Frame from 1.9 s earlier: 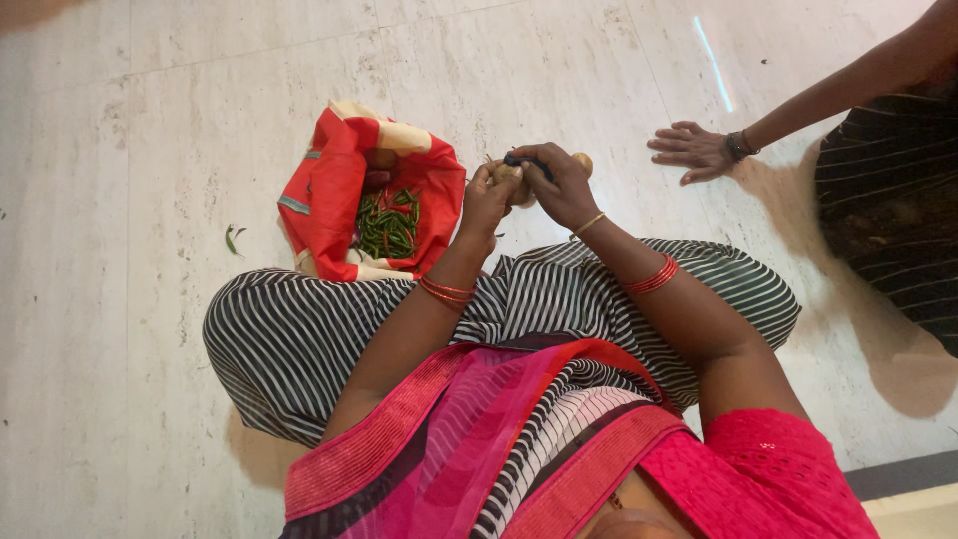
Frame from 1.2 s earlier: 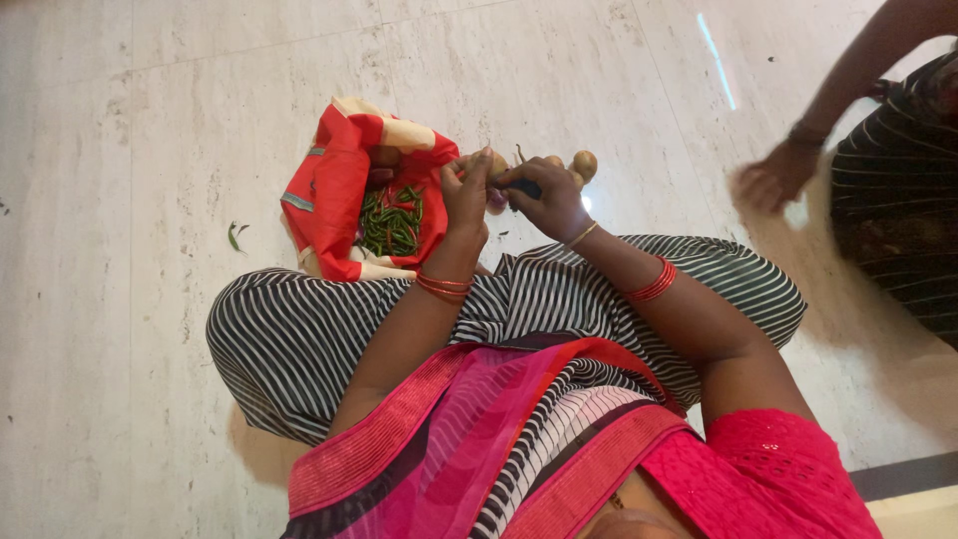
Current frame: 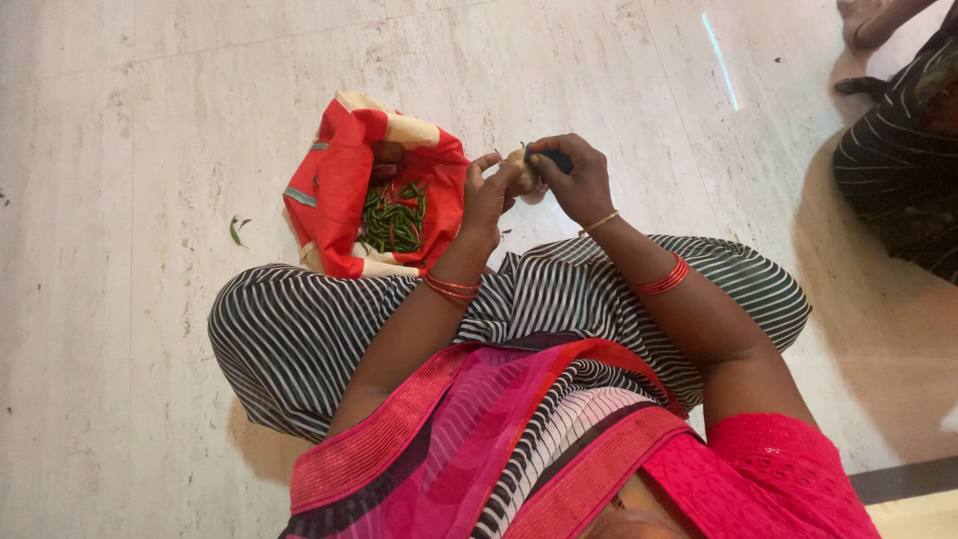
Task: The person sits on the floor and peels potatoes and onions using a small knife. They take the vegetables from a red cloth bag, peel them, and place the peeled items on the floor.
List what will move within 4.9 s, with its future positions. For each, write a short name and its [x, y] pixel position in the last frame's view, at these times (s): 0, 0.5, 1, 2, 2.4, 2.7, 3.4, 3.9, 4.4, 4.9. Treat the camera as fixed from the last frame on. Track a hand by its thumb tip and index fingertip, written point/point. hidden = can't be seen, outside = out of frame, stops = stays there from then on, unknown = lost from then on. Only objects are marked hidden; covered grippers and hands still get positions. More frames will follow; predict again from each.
light brown potato: [518, 171] [502, 166] [496, 162] [524, 161] [562, 149] [562, 152] [557, 157] stops
small dark blue cloth: [552, 160] [538, 175] [536, 180] [550, 153] [582, 161] [582, 161] [578, 165] stops
left hand: [514, 166]/[498, 156] [512, 165]/[495, 155] [505, 160]/[486, 153] [532, 172]/[520, 137] [569, 200]/[561, 202] [498, 512]/[678, 528] [527, 517]/[665, 538] outside outside outside
right hand: [535, 159]/[534, 149] [524, 173]/[524, 160] [520, 179]/[519, 166] [540, 156]/[529, 145] [549, 155]/[549, 135] [548, 160]/[551, 141] [543, 163]/[548, 146] stops

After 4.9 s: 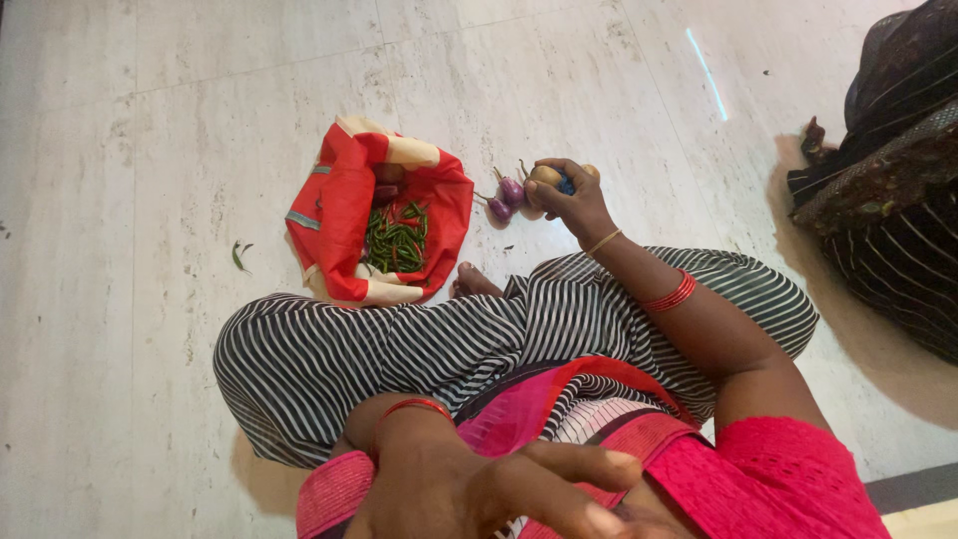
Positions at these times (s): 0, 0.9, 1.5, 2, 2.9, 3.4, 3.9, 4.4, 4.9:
light brown potato: [545, 178] [543, 186] hidden hidden [514, 185] [515, 192] [512, 184] [511, 183] [529, 190]
small dark blue cloth: [566, 186] [556, 189] [518, 198] [526, 183] [534, 186] [538, 188] [533, 186] [535, 181] [544, 179]
left hand: outside [536, 195]/[538, 184] [495, 185]/[519, 176] [514, 182]/[523, 172] [504, 182]/[510, 179] [486, 180]/[509, 183] [490, 182]/[505, 178] [524, 183]/[522, 175] [535, 191]/[535, 178]
right hand: [531, 184]/[536, 169] [533, 199]/[538, 164] [542, 225]/[510, 178] [544, 203]/[525, 169] [546, 206]/[530, 169] [548, 202]/[526, 170] [545, 205]/[527, 167] [548, 204]/[528, 167] [557, 192]/[535, 161]

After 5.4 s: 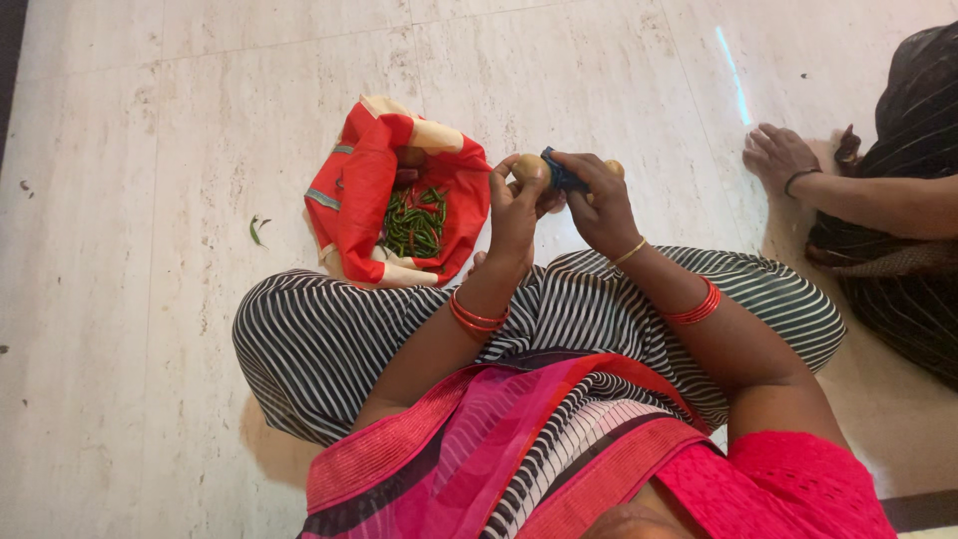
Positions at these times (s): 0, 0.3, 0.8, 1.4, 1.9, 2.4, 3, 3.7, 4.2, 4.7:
light brown potato: [531, 171] [523, 169] [515, 164] [530, 167] [525, 170] [509, 169] [509, 169] [542, 176] [549, 182] [512, 165]
left hand: [537, 171]/[521, 158] [529, 166]/[511, 161] [518, 161]/[498, 161] [538, 173]/[513, 154] [539, 173]/[517, 162] [514, 162]/[492, 164] [513, 164]/[496, 171] [546, 175]/[535, 163] [557, 185]/[545, 163] [519, 167]/[497, 153]
right hand: [570, 188]/[554, 153] [564, 193]/[551, 155] [555, 201]/[543, 163] [561, 194]/[551, 156] [563, 194]/[551, 157] [552, 202]/[541, 167] [550, 205]/[540, 169] [569, 184]/[563, 151] [573, 179]/[567, 147] [550, 199]/[541, 167]

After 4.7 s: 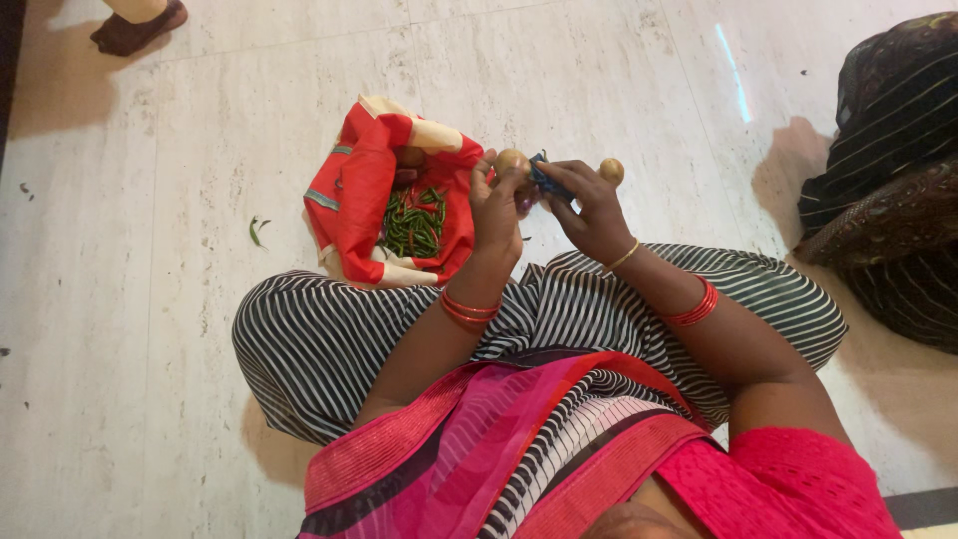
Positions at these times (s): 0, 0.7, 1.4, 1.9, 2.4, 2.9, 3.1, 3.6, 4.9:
light brown potato: [510, 163] [523, 164] [525, 169] [512, 167] [527, 176] [529, 178] [525, 174] [505, 161] [521, 169]
left hand: [518, 166]/[496, 152] [522, 166]/[493, 156] [524, 166]/[524, 157] [495, 162]/[505, 153] [515, 166]/[527, 158] [540, 175]/[536, 158] [536, 173]/[530, 158] [504, 157]/[485, 149] [517, 168]/[519, 160]

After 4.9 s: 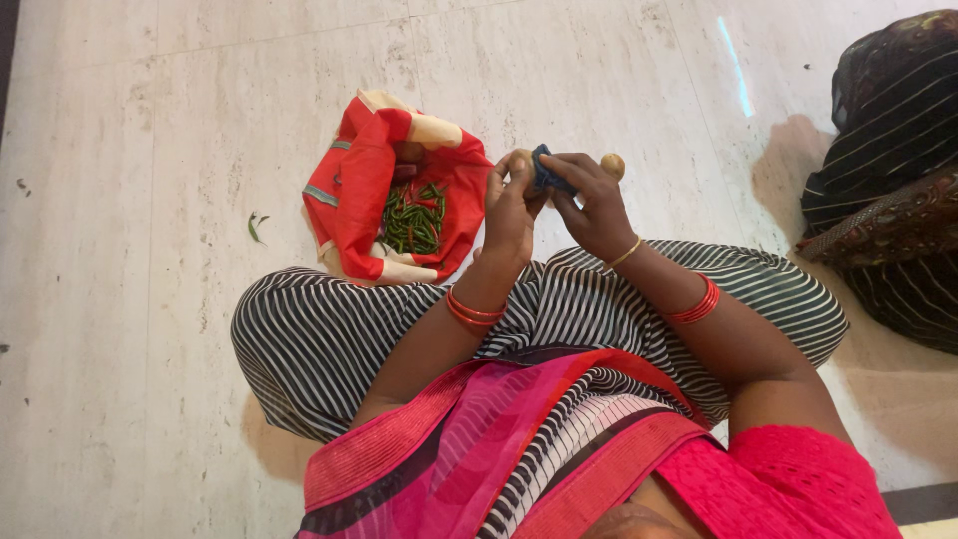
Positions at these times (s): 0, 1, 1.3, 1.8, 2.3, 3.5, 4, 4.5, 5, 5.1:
light brown potato: [521, 165] [523, 170] [536, 181] [524, 184] [496, 172] [552, 178] [509, 161] [507, 160] [531, 170] [531, 170]
small dark blue cloth: [546, 171] [546, 170] [554, 169] [544, 175] [523, 195] [568, 153] [540, 170] [541, 175] [558, 161] [559, 160]
left hand: [517, 164]/[519, 156] [529, 169]/[533, 159] [541, 171]/[549, 166] [506, 165]/[516, 156] [474, 160]/[489, 158] [549, 174]/[544, 155] [513, 157]/[496, 157] [511, 158]/[489, 159] [537, 171]/[519, 151] [537, 170]/[526, 152]
right hand: [550, 191]/[542, 157] [554, 191]/[541, 159] [561, 184]/[547, 154] [549, 192]/[536, 163] [529, 219]/[515, 192] [577, 166]/[568, 135] [541, 194]/[538, 161] [541, 197]/[536, 169] [563, 179]/[556, 149] [561, 176]/[555, 149]

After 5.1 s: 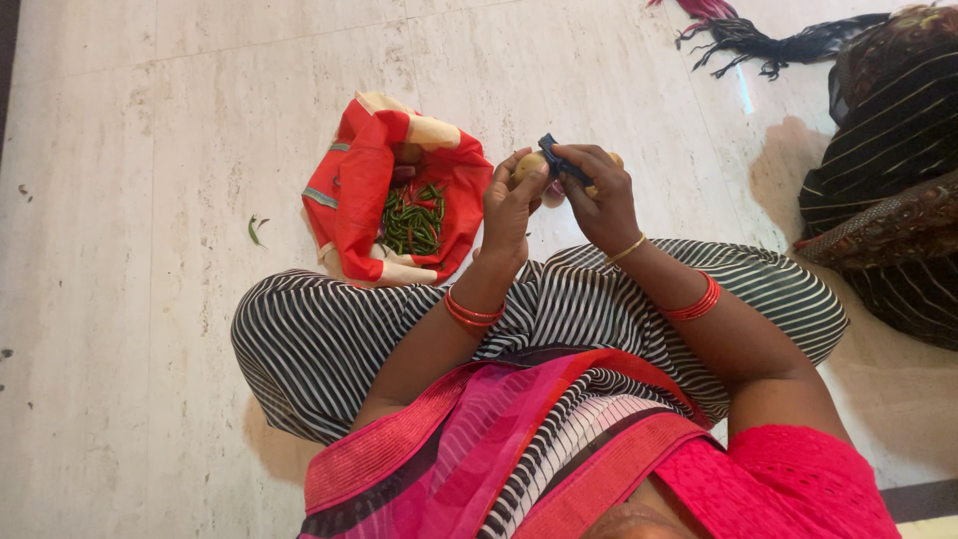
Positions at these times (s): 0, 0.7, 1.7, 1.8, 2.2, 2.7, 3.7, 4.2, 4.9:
light brown potato: [531, 169] [515, 158] [519, 167] [508, 163] [515, 156] [539, 176] [523, 155] [549, 165] [550, 162]
small dark blue cloth: [558, 159] [539, 175] [550, 166] [545, 170] [539, 178] [563, 160] [542, 189] [575, 152] [571, 160]
left hand: [537, 169]/[526, 151] [499, 157]/[510, 158] [530, 165]/[515, 150] [520, 159]/[506, 150] [511, 154]/[497, 157] [534, 164]/[521, 157] [514, 146]/[501, 155] [555, 166]/[539, 149] [527, 156]/[535, 146]
right hand: [561, 175]/[555, 148] [542, 194]/[534, 167] [554, 183]/[545, 157] [549, 189]/[540, 164] [541, 199]/[533, 176] [569, 174]/[562, 149] [536, 204]/[535, 185] [575, 161]/[569, 144] [548, 179]/[553, 136]

